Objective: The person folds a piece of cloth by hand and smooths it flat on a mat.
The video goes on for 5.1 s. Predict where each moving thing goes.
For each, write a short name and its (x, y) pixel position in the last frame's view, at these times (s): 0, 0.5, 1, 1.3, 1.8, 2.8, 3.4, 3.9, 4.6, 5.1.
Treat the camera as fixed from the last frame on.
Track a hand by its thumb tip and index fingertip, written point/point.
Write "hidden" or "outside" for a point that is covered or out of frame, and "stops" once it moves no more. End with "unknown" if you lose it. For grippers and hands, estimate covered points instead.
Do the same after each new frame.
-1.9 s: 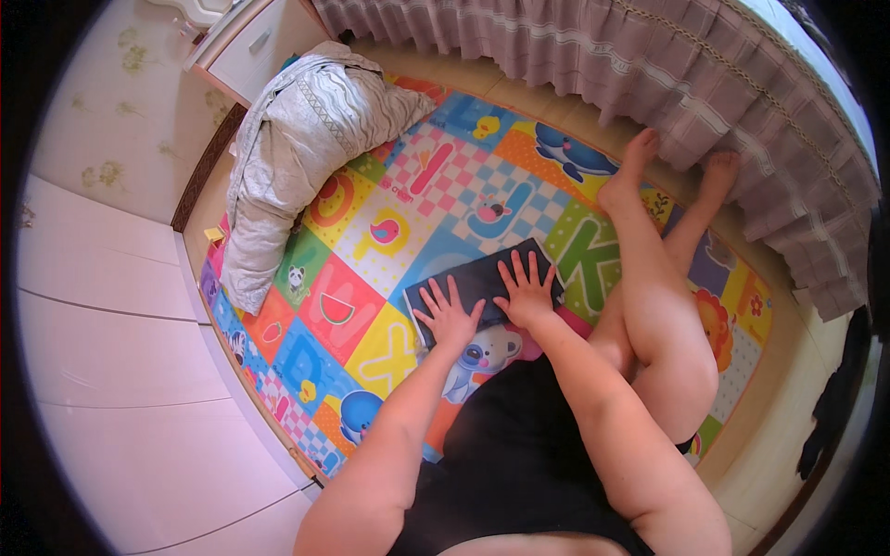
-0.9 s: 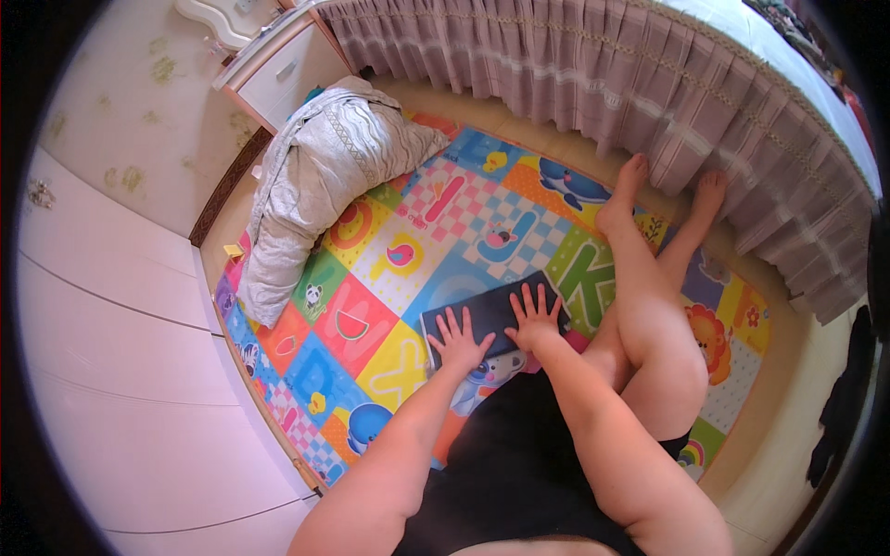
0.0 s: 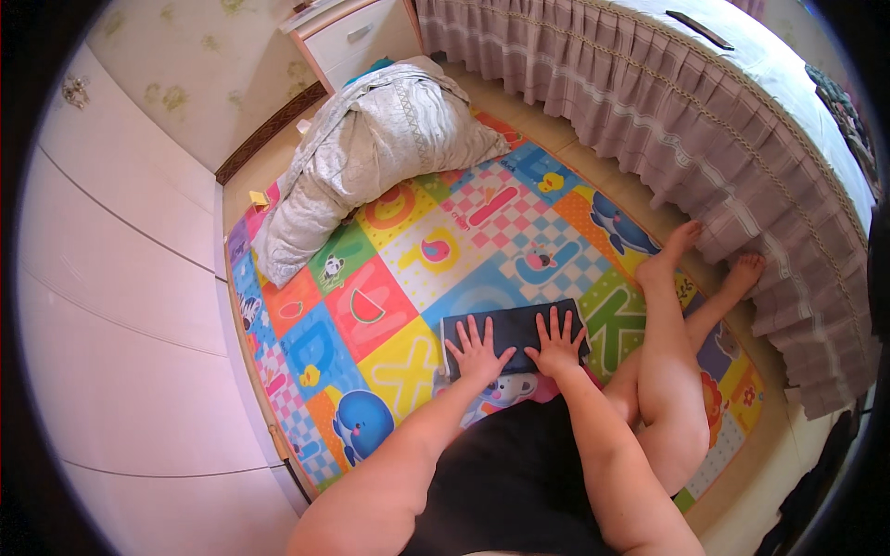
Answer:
folded dark navy cloth: (513, 338) (514, 308) (514, 340) (511, 359) (510, 364) hidden (505, 367) (506, 351) (512, 311) (511, 336)
right hand: (526, 353)/(540, 317) (524, 322)/(539, 290) (523, 358)/(539, 325) (523, 377)/(537, 342) (521, 380)/(533, 343) unknown

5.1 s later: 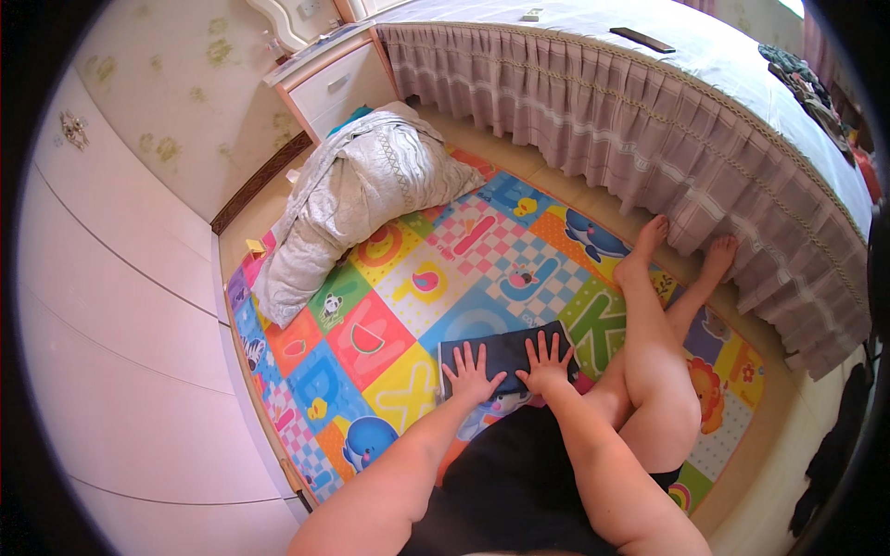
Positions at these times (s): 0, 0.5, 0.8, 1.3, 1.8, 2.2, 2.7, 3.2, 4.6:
folded dark navy cloth: (506, 352) (507, 375) (508, 353) (507, 326) (508, 356) (506, 358) (505, 361) hidden (509, 362)

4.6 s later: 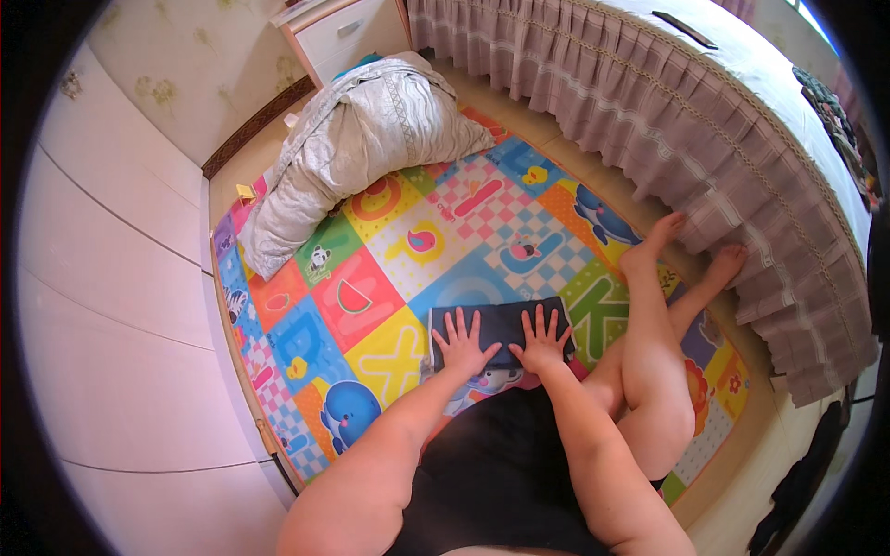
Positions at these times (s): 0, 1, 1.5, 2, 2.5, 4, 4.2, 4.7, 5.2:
folded dark navy cloth: (499, 335) (501, 329) hidden hidden hidden (502, 332) (504, 312) (504, 303) (501, 348)

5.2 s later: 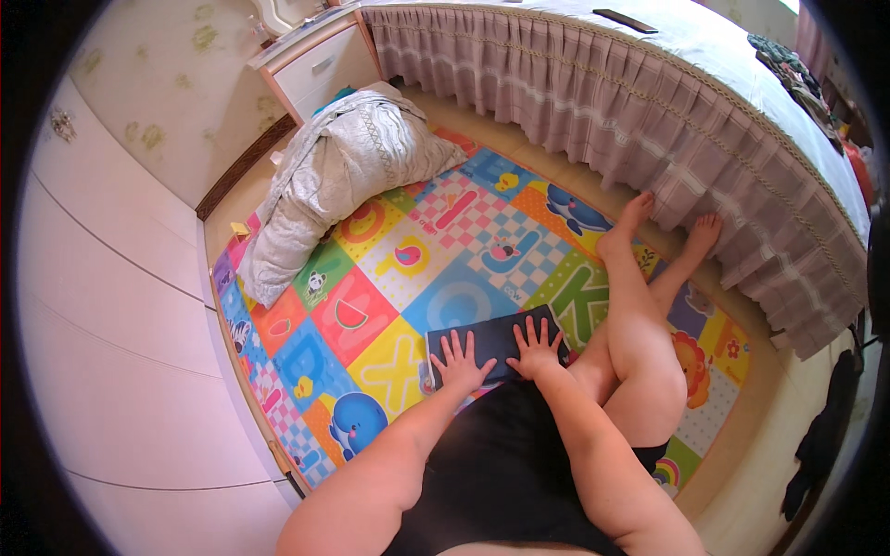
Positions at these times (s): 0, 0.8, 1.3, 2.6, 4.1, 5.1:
folded dark navy cloth: (495, 347) (495, 326) (497, 297) hidden (510, 345) (503, 304)
left hand: (494, 363)/(468, 334) (494, 336)/(468, 306) unknown

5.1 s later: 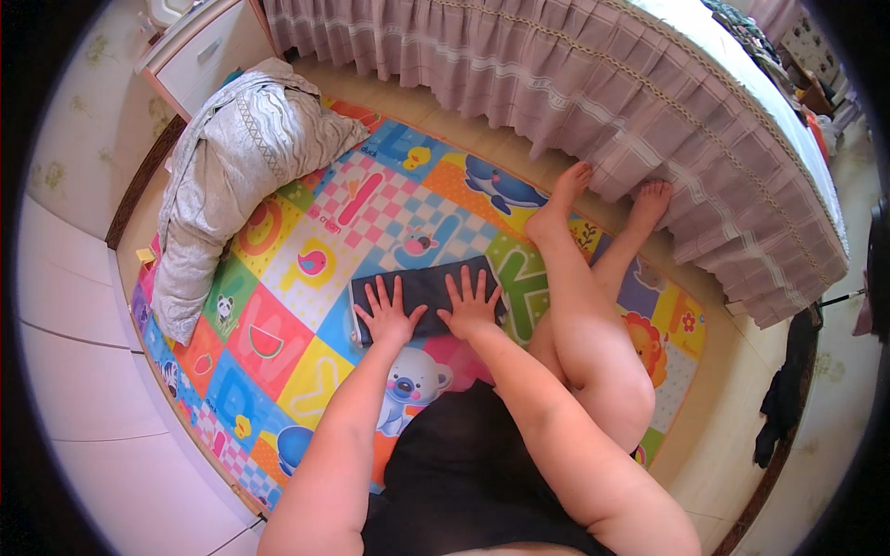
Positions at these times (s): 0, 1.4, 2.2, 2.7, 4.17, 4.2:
folded dark navy cloth: (427, 300) (429, 361) hidden hidden (424, 294) (424, 293)
right hand: (439, 314)/(450, 280) (447, 374)/(448, 333) unknown

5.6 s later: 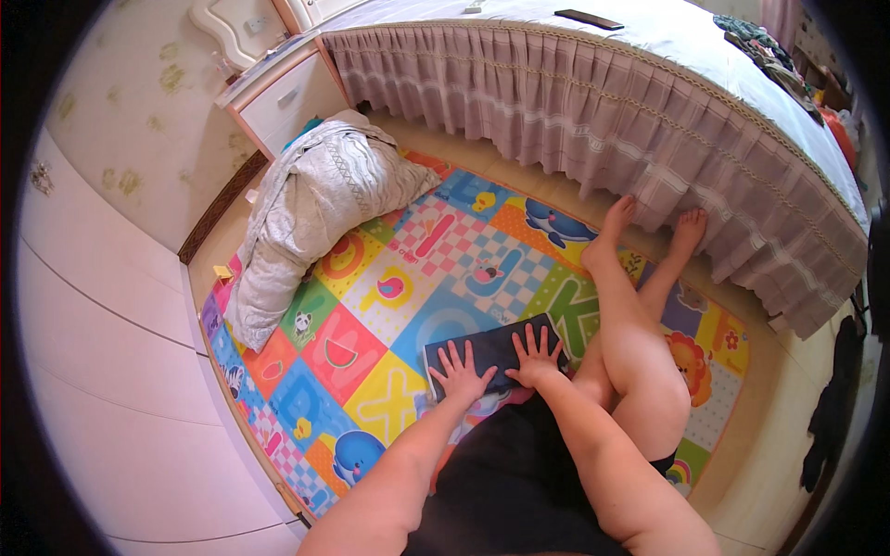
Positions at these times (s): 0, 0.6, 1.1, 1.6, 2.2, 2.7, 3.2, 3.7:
folded dark navy cloth: (494, 359) (494, 323) (497, 356) (494, 376) (496, 332) (494, 326) (493, 373) (493, 372)

